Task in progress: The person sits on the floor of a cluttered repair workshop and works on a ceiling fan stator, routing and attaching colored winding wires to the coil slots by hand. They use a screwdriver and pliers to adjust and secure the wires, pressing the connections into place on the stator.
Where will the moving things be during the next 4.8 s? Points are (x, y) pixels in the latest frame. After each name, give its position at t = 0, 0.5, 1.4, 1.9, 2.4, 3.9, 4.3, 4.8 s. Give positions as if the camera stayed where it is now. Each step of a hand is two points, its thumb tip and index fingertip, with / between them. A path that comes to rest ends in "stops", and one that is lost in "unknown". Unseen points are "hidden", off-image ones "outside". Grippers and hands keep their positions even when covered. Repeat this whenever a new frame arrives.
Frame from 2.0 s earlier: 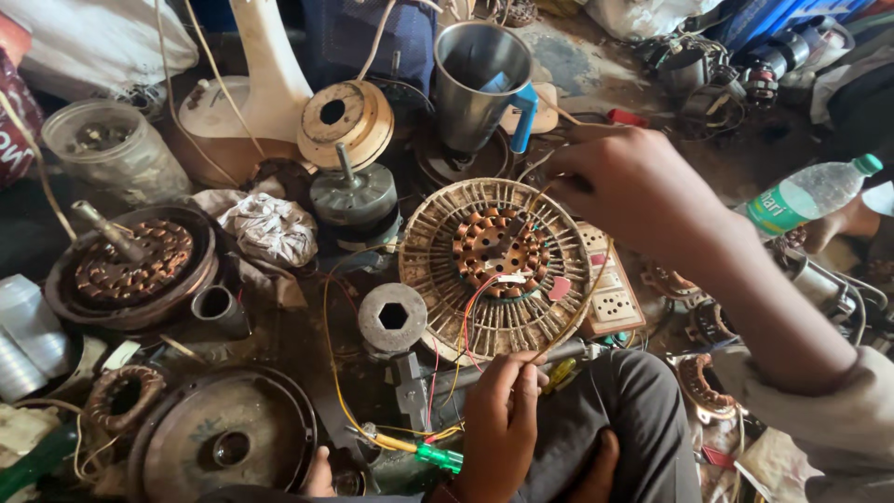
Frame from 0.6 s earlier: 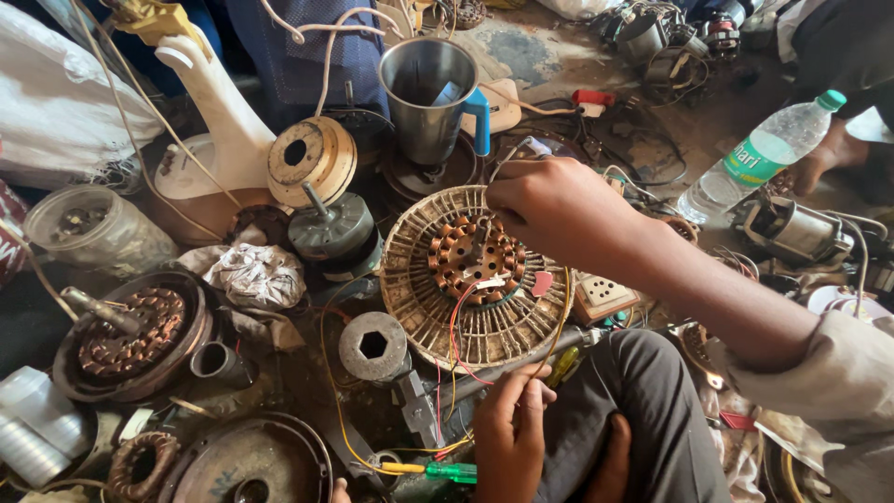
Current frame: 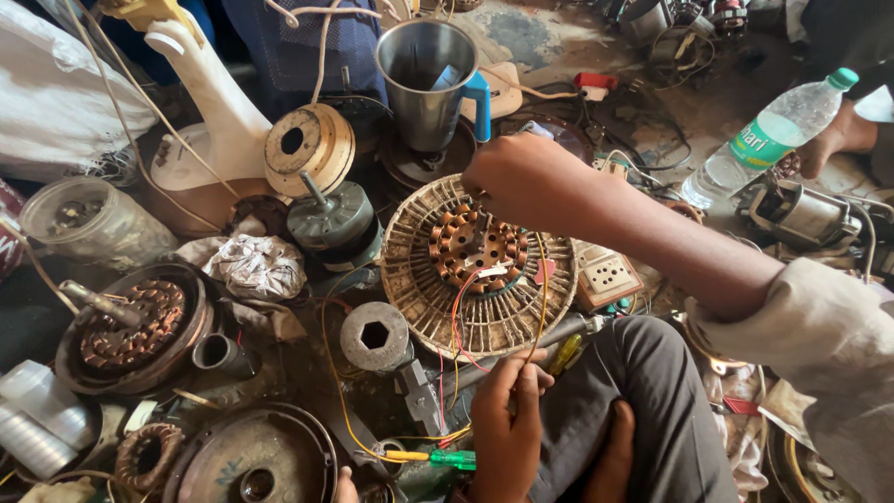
yellow wire: (542, 310) (514, 312) (481, 254) (391, 229) (405, 243) (392, 257) (375, 243) (380, 247)
left hand: (532, 367)/(543, 354) (508, 370)/(520, 356) (468, 309)/(482, 298) (380, 281)/(395, 270) (398, 155)/(388, 136) (395, 162)/(379, 162) (398, 156)/(387, 152) (406, 142)/(393, 144)
right hand: (489, 200)/(486, 195) (468, 200)/(459, 198) (434, 160)/(436, 157) (363, 131)/(359, 132) (395, 162)/(393, 158) (529, 282)/(531, 273) (494, 287)/(491, 250) (488, 284)/(489, 264)

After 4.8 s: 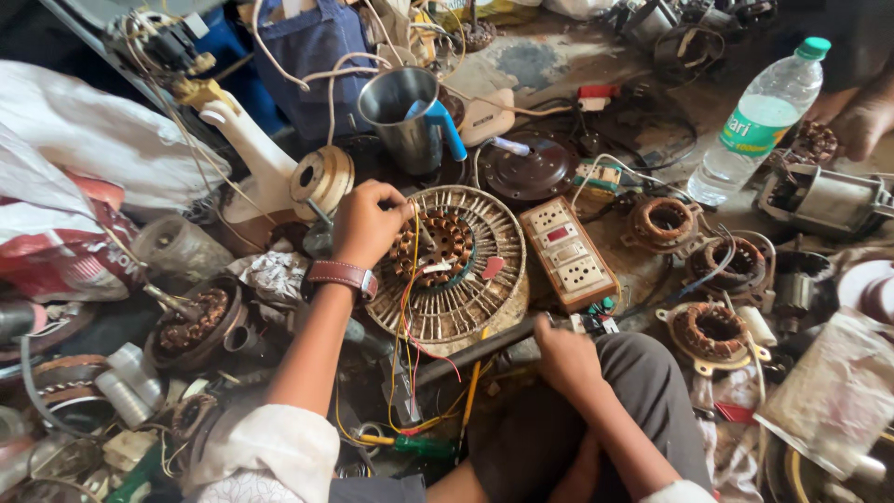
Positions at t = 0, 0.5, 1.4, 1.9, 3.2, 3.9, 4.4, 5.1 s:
yellow wire: (401, 310) (376, 307) (400, 303) (393, 303) (387, 301) (390, 298) (401, 292) (402, 297)
yellow-handled screwdriver: (521, 372) (515, 377) (547, 312) (545, 316) (538, 326) (536, 329) (503, 260) (470, 275)
left hand: (424, 199)/(411, 203) (427, 208)/(409, 190) (414, 193)/(408, 191) (402, 198)/(401, 199) (397, 200)/(395, 196) (397, 189)/(385, 194) (405, 185)/(397, 190) (408, 192)/(399, 197)
right hand: (536, 342)/(536, 319) (523, 360)/(521, 356) (562, 297)/(556, 293) (558, 302)/(555, 295) (550, 314)/(545, 309) (550, 312)/(544, 308) (521, 266)/(524, 250) (485, 288)/(480, 271)

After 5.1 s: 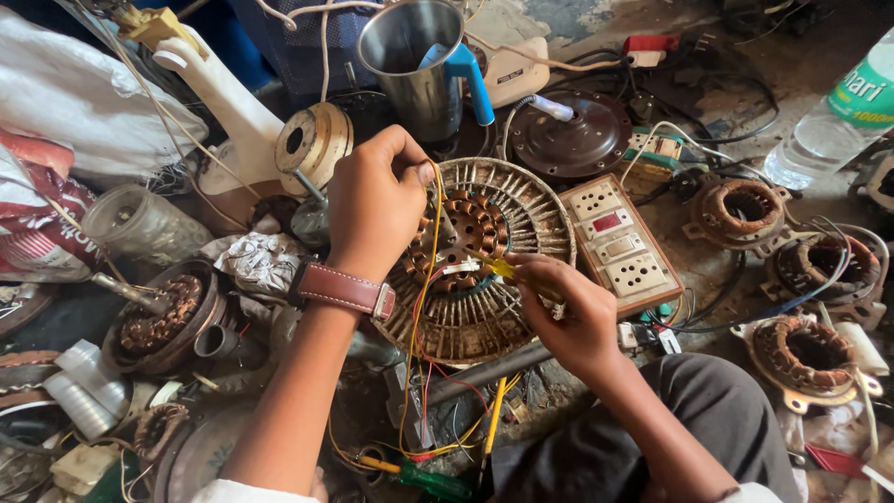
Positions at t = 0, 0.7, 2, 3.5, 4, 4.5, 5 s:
yellow-handled screwdriver: (501, 268) (500, 279) (485, 283) (502, 259) (501, 238) (487, 215) (492, 268)
right hand: (523, 287)/(519, 267) (504, 297)/(510, 267) (489, 298)/(490, 268) (511, 270)/(509, 248) (510, 243)/(503, 228) (494, 202)/(480, 197) (477, 275)/(485, 260)

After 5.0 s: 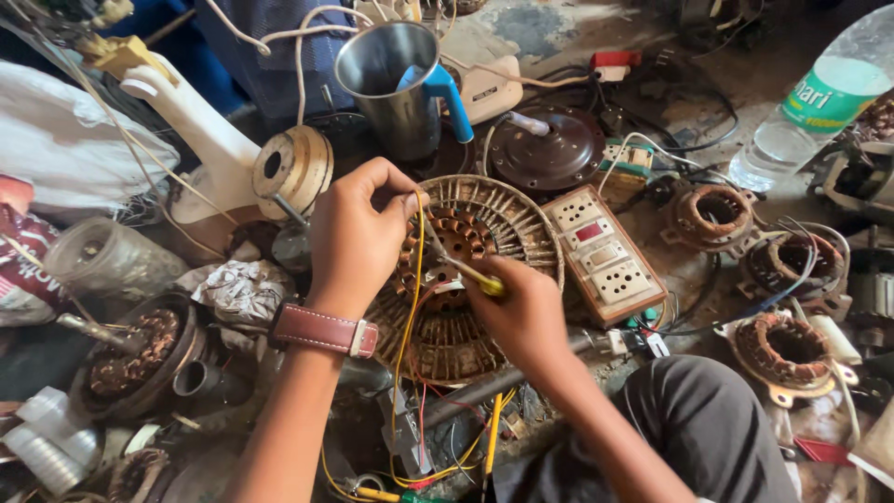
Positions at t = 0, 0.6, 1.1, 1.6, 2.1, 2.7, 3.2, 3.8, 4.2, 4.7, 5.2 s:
yellow wire: (411, 319) (397, 332) (389, 322) (387, 326) (388, 325) (388, 323) (387, 325) (386, 325) (391, 324) (396, 322) (390, 325)
yellow-handled screwdriver: (485, 282) (518, 287) (599, 332) (502, 267) (493, 270) (495, 240) (500, 241) (482, 210) (522, 206) (541, 412) (541, 412)
left hand: (423, 192)/(415, 195) (419, 192)/(411, 197) (409, 191)/(410, 194) (411, 196)/(406, 202) (408, 196)/(406, 202) (411, 195)/(408, 200) (410, 196)/(405, 201) (410, 197)/(405, 201) (408, 197)/(409, 200) (418, 196)/(416, 198) (420, 212)/(414, 206)
right hand: (470, 290)/(477, 274) (508, 285)/(526, 272) (600, 353)/(613, 310) (505, 272)/(519, 247) (496, 275)/(506, 255) (495, 244)/(501, 217) (504, 244)/(513, 220) (489, 207)/(486, 183) (533, 165)/(534, 145) (523, 328)/(536, 318) (473, 278)/(481, 263)

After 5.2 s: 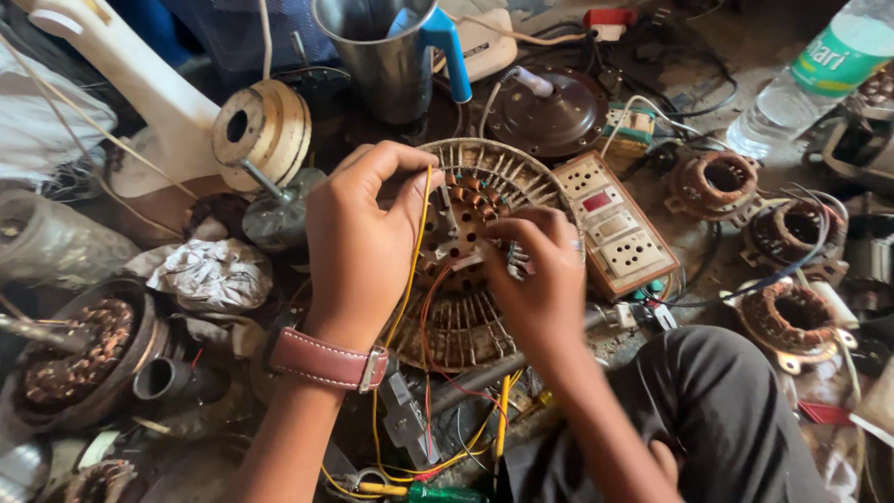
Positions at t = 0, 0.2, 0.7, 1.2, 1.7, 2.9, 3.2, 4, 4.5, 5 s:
yellow wire: (402, 305) (416, 306) (402, 299) (397, 297) (399, 299) (406, 295) (410, 295) (416, 294) (412, 290) (393, 299)
yellow-handled screwdriver: (558, 389) (558, 389) (567, 339) (575, 288) (545, 218) (493, 159) (593, 245) (582, 361) stops
left hand: (434, 173)/(427, 166) (436, 174)/(428, 166) (420, 161)/(421, 155) (410, 163)/(415, 158) (413, 162)/(418, 159) (422, 166)/(414, 156) (424, 164)/(420, 159) (431, 156)/(425, 153) (429, 160)/(424, 153) (433, 179)/(425, 158)
right hand: (485, 249)/(493, 233) (547, 327)/(539, 311) (553, 390)/(537, 376) (580, 304)/(579, 260) (530, 227)/(563, 183) (464, 183)/(472, 128) (578, 201)/(590, 186) (460, 232)/(470, 224) (453, 231)/(464, 226) (446, 232)/(468, 230)

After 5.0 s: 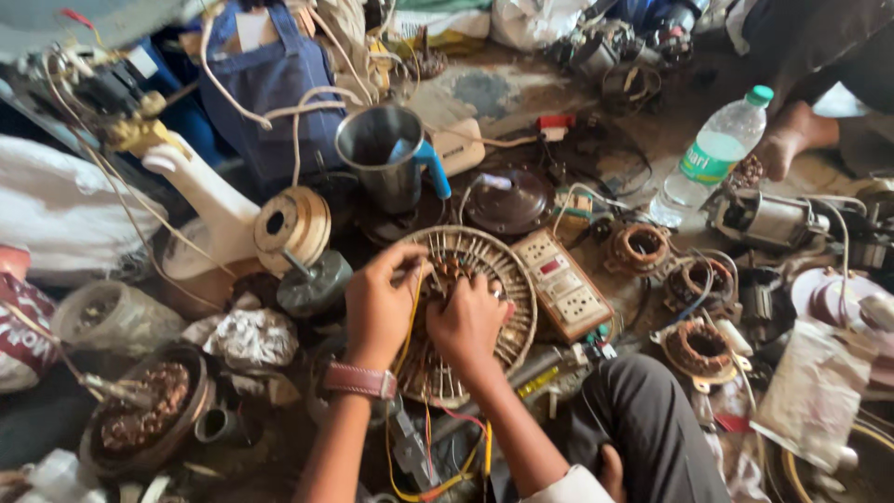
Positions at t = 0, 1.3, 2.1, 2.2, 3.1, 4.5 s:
yellow wire: (404, 349) (407, 360) (404, 362) (407, 359) (415, 367) (417, 359)
yellow-handled screwdriver: (536, 383) (536, 383) (544, 397) (555, 388) (629, 378) (609, 391)
left hand: (428, 264)/(422, 250) (410, 258)/(410, 256) (409, 254)/(411, 254) (408, 251)/(411, 249) (417, 261)/(415, 259) (411, 254)/(406, 257)
right hand: (438, 297)/(455, 295) (539, 403)/(520, 372) (542, 406)/(530, 381) (555, 407)/(552, 369) (640, 393)/(644, 376) (613, 413)/(613, 396)

